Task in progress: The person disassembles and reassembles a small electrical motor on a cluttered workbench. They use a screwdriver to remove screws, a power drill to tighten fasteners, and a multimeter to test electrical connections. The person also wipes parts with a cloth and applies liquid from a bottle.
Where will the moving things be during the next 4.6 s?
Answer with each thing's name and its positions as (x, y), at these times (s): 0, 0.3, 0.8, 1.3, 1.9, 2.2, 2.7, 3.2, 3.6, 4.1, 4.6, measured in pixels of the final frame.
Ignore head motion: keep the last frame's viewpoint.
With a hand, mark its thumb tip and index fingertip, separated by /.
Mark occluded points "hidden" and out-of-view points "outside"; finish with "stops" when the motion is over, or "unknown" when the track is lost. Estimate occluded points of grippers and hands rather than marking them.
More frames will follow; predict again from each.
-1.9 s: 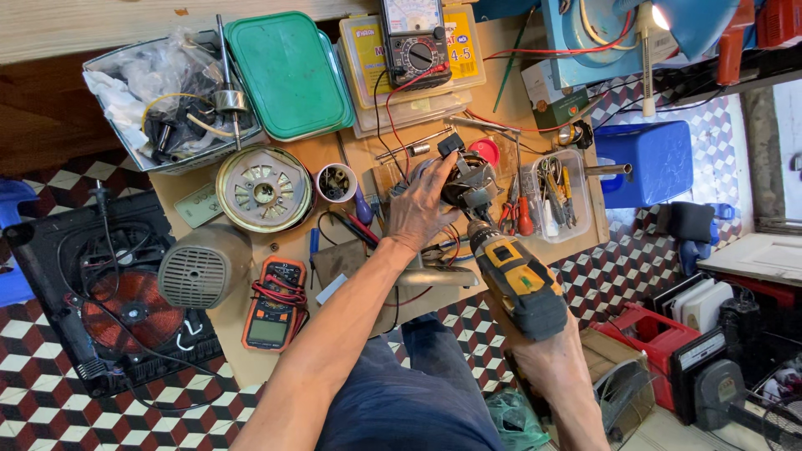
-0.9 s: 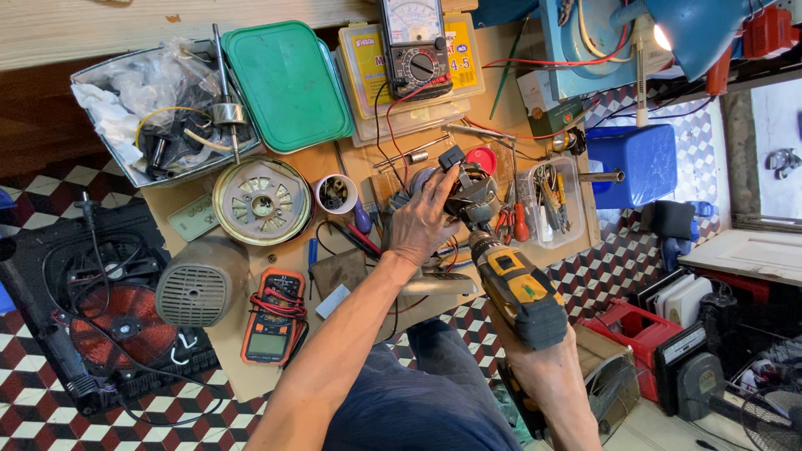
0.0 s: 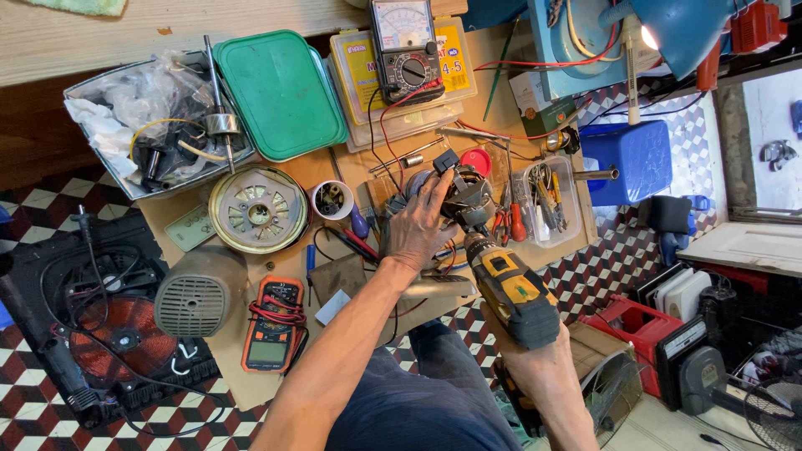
yellow and black cordless drill: (511, 293) (511, 296) (647, 310) (577, 207) (566, 204) (565, 203) (559, 207) (542, 175) (556, 160) (549, 163) (540, 159)
small metal electric motor: (464, 197) (465, 196) (463, 191) (459, 183) (461, 183) (461, 182) (465, 183) (449, 170) (438, 176) (413, 185) (424, 187)
left hand: (456, 227)/(448, 170) (456, 226)/(450, 170) (475, 242)/(448, 162) (493, 214)/(464, 157) (493, 213)/(469, 161) (493, 215)/(468, 163) (493, 215)/(466, 159) (471, 204)/(472, 152) (461, 198)/(463, 158) (437, 197)/(442, 177) (434, 197)/(434, 182)
right hand: (487, 317)/(494, 299) (486, 319)/(493, 298) (589, 332)/(586, 314) (542, 236)/(554, 208) (535, 235)/(546, 218) (537, 228)/(547, 207) (532, 235)/(540, 213) (514, 204)/(528, 155) (520, 194)/(526, 153) (514, 203)/(523, 173) (510, 199)/(517, 171)

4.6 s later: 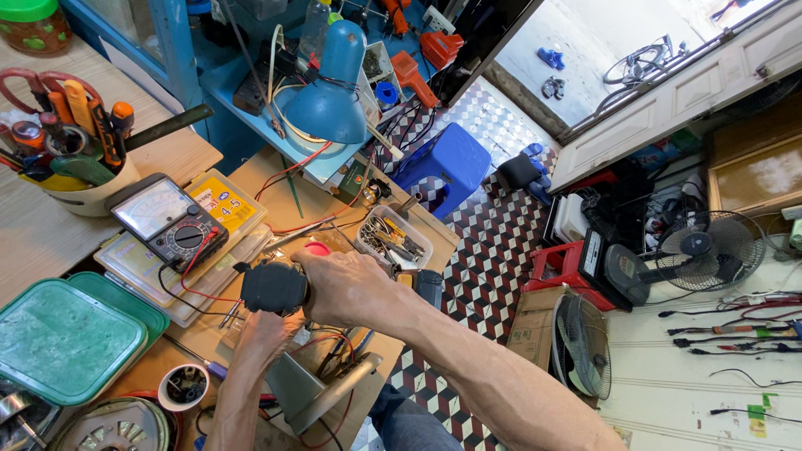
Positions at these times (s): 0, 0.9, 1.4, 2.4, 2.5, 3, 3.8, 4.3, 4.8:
yellow and black cordless drill: (276, 288) (283, 284) (289, 274) (514, 236) (507, 235) (476, 242) (463, 240) stops
small metal electric motor: (290, 310) (306, 302) (317, 295) (322, 306) (322, 304) (311, 306) (310, 317) stops
small white cloth: hidden hidden hidden hidden (327, 361) (326, 368) (379, 355) (382, 259) (392, 227)
left hand: (305, 310)/(299, 298) (333, 306)/(317, 289) (349, 305)/(325, 273) (344, 313)/(285, 297) (340, 313)/(279, 305) (321, 326)/(261, 349) (343, 341)/(355, 337) (343, 339)/(294, 370) (316, 299)/(298, 318)
right hand: (313, 304)/(310, 276) (316, 296)/(292, 272) (313, 303)/(297, 269) (503, 242)/(503, 240) (497, 237)/(496, 239) (471, 237)/(463, 240) (430, 318)/(412, 297) (384, 275)/(379, 249) (343, 326)/(340, 315)

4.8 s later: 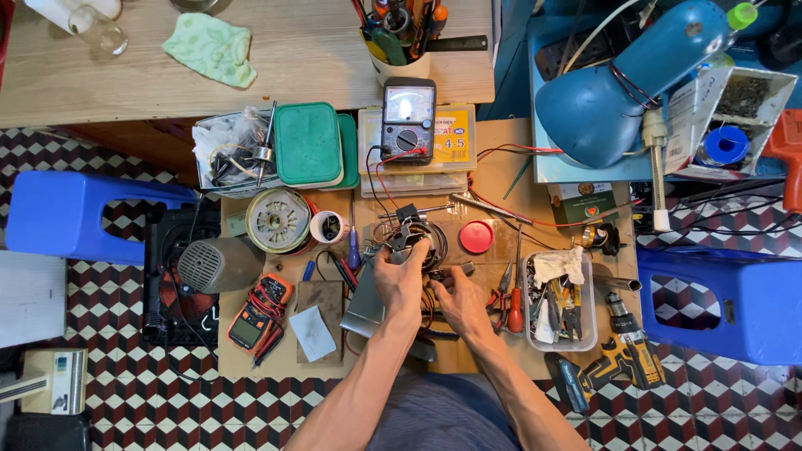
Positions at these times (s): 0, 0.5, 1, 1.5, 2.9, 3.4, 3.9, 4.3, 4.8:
small metal electric motor: (409, 243) (400, 248) (379, 264) (376, 259) (383, 264) (384, 258) (388, 262) (388, 258) (393, 257)
grey fan stand with base: (367, 304) (367, 304) (375, 320) (378, 328) (384, 336) (381, 334) (387, 336) stops
left hand: (424, 241)/(406, 241) (406, 255)/(396, 256) (331, 265)/(338, 259) (325, 248)/(361, 237) (363, 262)/(379, 257) (366, 243)/(383, 246) (378, 243)/(387, 255) stops
right hand: (432, 283)/(441, 276) (461, 266)/(447, 271) (443, 264)/(436, 270) (443, 272)/(441, 294) (437, 289)/(435, 312) (446, 281)/(444, 301) (456, 268)/(458, 295) stops

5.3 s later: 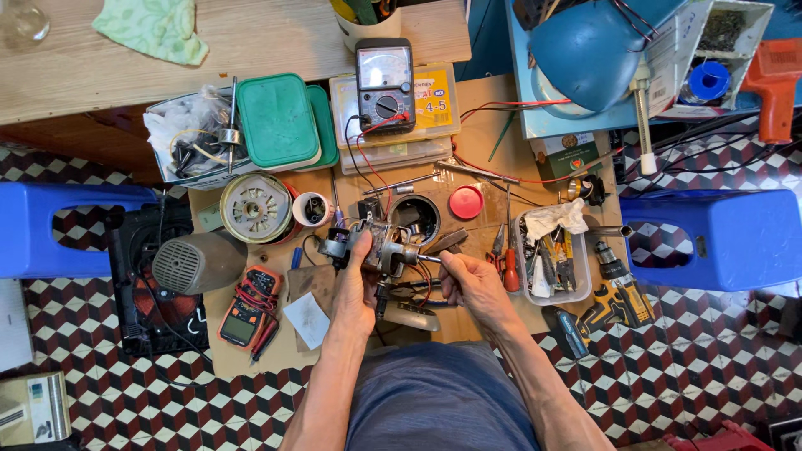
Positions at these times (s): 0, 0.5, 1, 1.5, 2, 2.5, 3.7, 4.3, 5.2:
small metal electric motor: (378, 248) (384, 251) (376, 268) (345, 247) (326, 263) (331, 276) (336, 300) (345, 305) (327, 268)
grey fan stand with base: (395, 311) (395, 312) (394, 311) (369, 275) stops
left hand: (364, 241)/(371, 240) (373, 244)/(382, 247) (361, 264)/(364, 255) (317, 244)/(330, 237) (291, 262)/(323, 253) (299, 271)/(321, 262) (309, 299)/(324, 288) (314, 308)/(337, 300) (347, 282)/(343, 272)
right hand: (448, 257)/(442, 279) (454, 265)/(445, 283) (438, 274)/(436, 301) (532, 281)/(522, 289) (482, 258)/(481, 260) (509, 262)/(505, 267) (457, 213)/(458, 200) (381, 180)/(381, 180) (375, 183)/(381, 177)

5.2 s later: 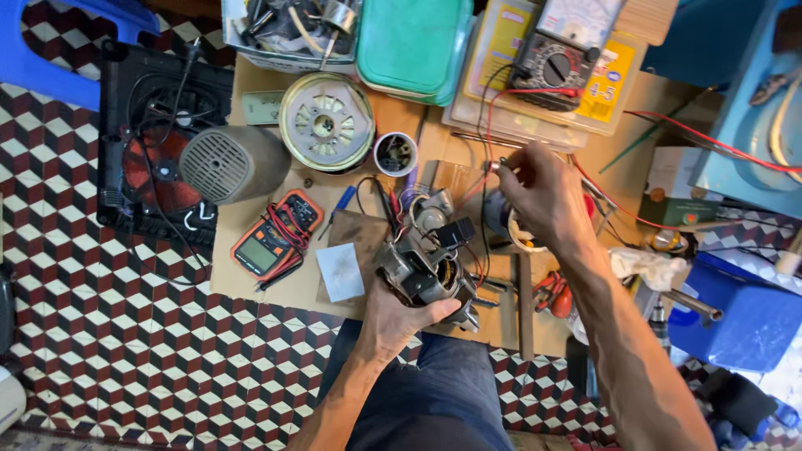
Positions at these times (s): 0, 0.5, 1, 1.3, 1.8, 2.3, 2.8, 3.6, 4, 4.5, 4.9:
small metal electric motor: (422, 269) (477, 291) (477, 331) (472, 311) (491, 281) (460, 288) (539, 231) (562, 239) (562, 245) (547, 237) (555, 230)
grey fan stand with base: (426, 223) (426, 223) (426, 223) (426, 223) (426, 223) (444, 305) (429, 273) (443, 264) stops
thin metal screw: (493, 167) (557, 300) (513, 286) (558, 288) (540, 298) (587, 289) (601, 291) (597, 271) (595, 259) hidden hidden
left hand: (453, 305)/(435, 277) (502, 329)/(462, 264) (485, 359)/(468, 297) (491, 344)/(455, 284) (521, 302)/(504, 282) (489, 301)/(464, 282) (589, 245)/(517, 209) (547, 261)/(536, 224) (541, 262)/(532, 224) (505, 285)/(502, 246) (370, 212)/(368, 194)
right hand: (504, 174)/(512, 168) (560, 310)/(574, 294) (526, 308)/(533, 292) (566, 302)/(578, 293) (557, 314)/(564, 308) (606, 298)/(613, 294) (620, 298)/(622, 293) (600, 278)/(615, 274) (599, 265)/(611, 263) (578, 263)/(585, 256) (589, 271)/(592, 259)

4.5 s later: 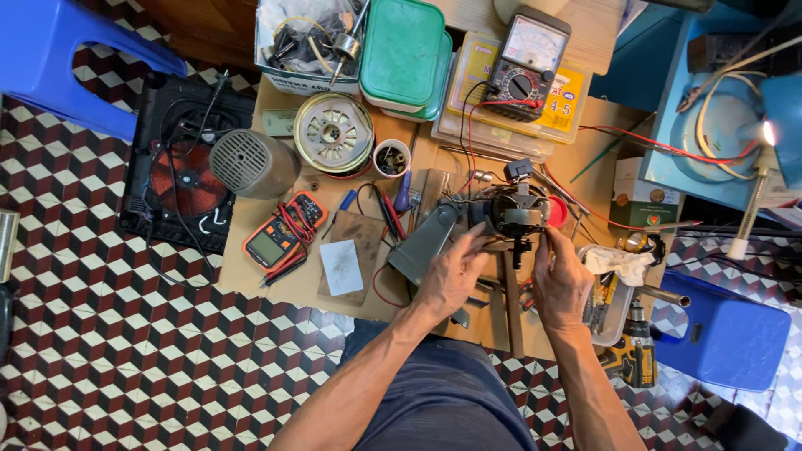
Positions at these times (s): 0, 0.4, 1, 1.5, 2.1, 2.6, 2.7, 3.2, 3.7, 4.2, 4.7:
yellow and black cordless drill: (634, 356) (634, 356) (634, 356) (618, 340) (650, 399) outside (716, 431) (617, 368) (640, 376) (635, 351) (612, 296)
small metal electric motor: (516, 213) (522, 206) (522, 206) (522, 206) (522, 206) (522, 206) (522, 206) (522, 206) (522, 206) (494, 199) (589, 206)
thin metal screw: hidden hidden hidden (356, 177) (466, 177) (493, 179) (485, 184) (427, 219) (467, 248) hidden hidden
left hand: (483, 256)/(480, 225) (365, 210)/(364, 194) (384, 196)/(369, 192) (364, 181)/(354, 181) (473, 182)/(464, 180) (490, 189)/(485, 186) (483, 189)/(477, 187) (427, 223)/(426, 222) (465, 250)/(465, 245) (457, 241)/(448, 237) (553, 223)/(490, 196)
right hand: (544, 236)/(550, 229) (555, 243)/(557, 234) (601, 343)/(606, 343) (615, 353)/(618, 358) (613, 375)/(612, 377) (618, 383)/(639, 381) (623, 377)/(652, 373) (567, 345)/(586, 343) (598, 348)/(615, 349) (639, 346)/(627, 333) (610, 299)/(591, 300)

